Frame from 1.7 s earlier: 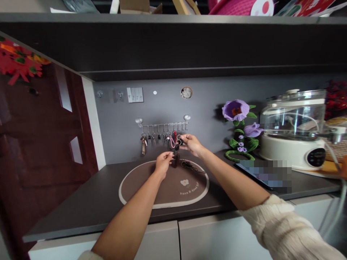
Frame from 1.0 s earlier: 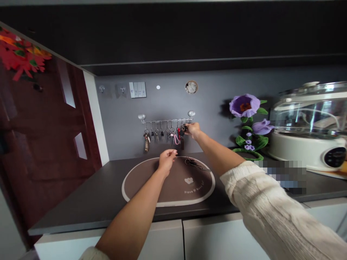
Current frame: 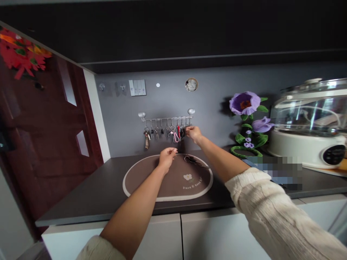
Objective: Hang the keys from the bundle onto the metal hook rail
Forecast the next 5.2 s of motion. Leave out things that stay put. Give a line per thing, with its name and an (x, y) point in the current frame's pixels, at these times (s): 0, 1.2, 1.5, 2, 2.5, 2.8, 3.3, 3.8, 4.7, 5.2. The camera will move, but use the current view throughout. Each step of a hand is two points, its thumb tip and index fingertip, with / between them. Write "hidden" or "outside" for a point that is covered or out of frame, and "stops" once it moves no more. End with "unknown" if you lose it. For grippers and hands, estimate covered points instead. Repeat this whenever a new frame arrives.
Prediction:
keys with silver metal tag: (197, 161) (188, 159) (187, 159) (186, 159) (184, 160) (185, 159) (188, 157) (190, 150) (188, 133) (188, 136)
left hand: (177, 149)/(177, 150) (180, 156)/(179, 157) (180, 157)/(180, 158) (179, 158)/(179, 158) (181, 155)/(181, 156) (181, 153)/(182, 154) (183, 153)/(183, 153) (182, 153)/(182, 153) stops
right hand: (186, 130)/(185, 130) (189, 159)/(189, 159) (187, 158)/(189, 159) (188, 159)/(188, 158) (184, 158)/(187, 159) (184, 154)/(187, 155) (187, 148)/(189, 150) (190, 141)/(192, 144) (190, 121)/(189, 125) (190, 125)/(189, 127)

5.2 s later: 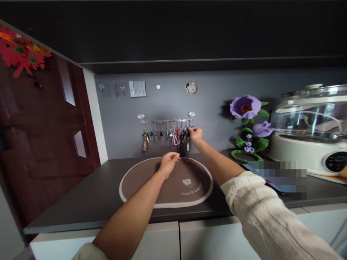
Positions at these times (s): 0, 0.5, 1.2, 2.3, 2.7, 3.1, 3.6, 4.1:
keys with dark red head: (189, 161) (189, 161) (186, 162) (181, 164) (182, 163) (180, 160) (181, 157) (187, 149)
right hand: (189, 128)/(188, 130) (189, 143)/(189, 143) (186, 160)/(184, 161) (181, 157)/(182, 156) (182, 154)/(182, 154) (181, 156)/(182, 155) (182, 154)/(183, 155) (188, 143)/(190, 145)

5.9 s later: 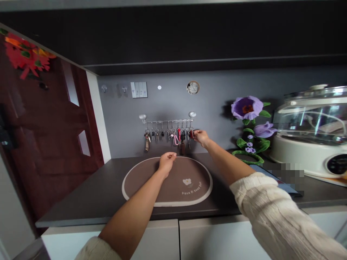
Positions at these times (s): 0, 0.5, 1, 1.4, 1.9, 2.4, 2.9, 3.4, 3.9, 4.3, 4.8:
keys with long bronze fob: (147, 142) (147, 142) (147, 142) (147, 142) (152, 139) (151, 134) (147, 128) (155, 152) (145, 175) stops
key with large black head: (163, 134) (163, 134) (163, 134) (163, 134) (163, 134) (162, 136) (158, 130) (159, 145) (157, 170) stops
keys with pink loop strap: (176, 139) (176, 139) (176, 139) (176, 139) (176, 139) (176, 139) (176, 139) (176, 139) (176, 139) (173, 133) (167, 134)
keys with red clip: (179, 134) (179, 134) (179, 134) (179, 134) (179, 132) (182, 131) (184, 119) (183, 142) (185, 169) stops
keys with dark brown leather fob: (183, 144) (183, 144) (183, 144) (183, 144) (184, 143) (183, 145) (185, 131) (190, 155) (196, 169) stops
keys with silver metal tag: (188, 139) (188, 139) (188, 139) (188, 139) (187, 132) (186, 132) (189, 118) hidden hidden hidden hidden
keys with dark red head: (192, 134) (191, 135) (191, 135) (191, 135) (191, 131) (190, 130) (193, 118) hidden hidden hidden hidden
left hand: (177, 154)/(177, 155) (176, 157)/(168, 143) (157, 183)/(136, 154) (149, 156)/(137, 143) (156, 133)/(150, 133) (160, 130)/(153, 131) (156, 123)/(153, 122) (161, 145)/(155, 139) (156, 162)/(152, 157) (150, 155)/(148, 157) (148, 157)/(149, 158)
right hand: (195, 134)/(194, 134) (190, 143)/(192, 135) (184, 180)/(198, 150) (188, 155)/(194, 141) (180, 132)/(192, 127) (180, 130)/(193, 127) (183, 117)/(194, 113) (178, 142)/(182, 135) (172, 153)/(180, 148) (172, 135)/(175, 135) (167, 135)/(166, 137)

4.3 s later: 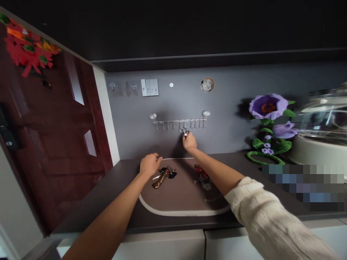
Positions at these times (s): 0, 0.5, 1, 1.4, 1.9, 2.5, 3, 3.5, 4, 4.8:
keys with long bronze fob: (160, 179) (160, 179) (160, 179) (160, 179) (160, 179) (160, 179) (161, 176) (160, 172) (164, 167) (160, 153)
keys with pink loop strap: (185, 134) (182, 136) (177, 182) stops
left hand: (162, 158)/(159, 159) (160, 160)/(160, 160) (158, 149)/(157, 157) (144, 144)/(146, 161) (159, 150)/(158, 153) (163, 164)/(163, 165) (164, 162)/(164, 163) (163, 158)/(163, 159) (161, 153)/(161, 154) (156, 146)/(157, 146)
right hand: (184, 136)/(186, 135) (181, 136)/(180, 139) (180, 159)/(182, 160) (199, 141)/(200, 158) (170, 149)/(171, 153) (171, 167)/(170, 169) (169, 164)/(169, 166) (166, 156)/(166, 157) (164, 152)/(165, 152) (162, 142)/(163, 144)

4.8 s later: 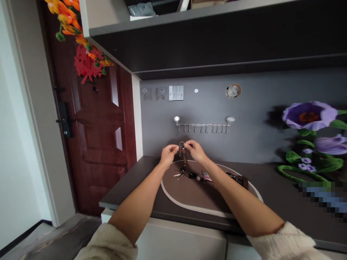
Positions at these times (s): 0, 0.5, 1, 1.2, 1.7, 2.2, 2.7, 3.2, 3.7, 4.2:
keys with long bronze fob: (183, 154) (179, 140) (177, 142) stops
small black-headed key: hidden hidden hidden hidden hidden hidden (181, 170) (180, 167) (182, 158) (183, 157)
left hand: (179, 147)/(179, 147) (171, 146)/(172, 146) (170, 146)/(171, 147) (170, 146)/(171, 147) (170, 148)/(171, 148) (178, 161)/(179, 159) (178, 172)/(180, 170) (179, 167)/(178, 167) (182, 161)/(180, 160) (183, 159)/(182, 160)
right hand: (185, 144)/(185, 146) (182, 131)/(180, 133) (181, 133)/(179, 133) (181, 134)/(180, 135) (183, 135)/(182, 136) (186, 156)/(186, 157) (187, 169)/(185, 168) (187, 168)/(185, 169) (185, 165)/(185, 161) (185, 160)/(184, 160)

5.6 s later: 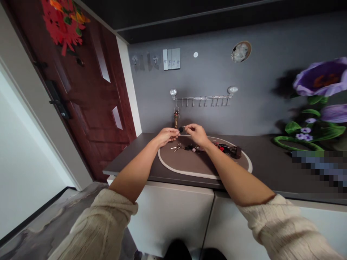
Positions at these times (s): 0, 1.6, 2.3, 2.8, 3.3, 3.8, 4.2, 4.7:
small black-headed key: (182, 130) (182, 109) stops
small bunch of silver keys: (176, 148) (176, 148) (176, 148) (176, 148) (176, 148) (175, 145) (179, 143) (181, 137)
left hand: (180, 133)/(180, 133) (179, 129)/(180, 129) (177, 129)/(178, 130) (179, 136)/(180, 135) (179, 144)/(181, 143) (180, 140)/(179, 141) (180, 134)/(179, 135) (181, 131)/(180, 131)
right hand: (185, 128)/(184, 128) (187, 104)/(184, 104) (186, 108)/(185, 107) (186, 118)/(186, 117) (186, 141)/(185, 142) (186, 143)/(183, 144) (185, 142)/(183, 142) (183, 133)/(182, 135)

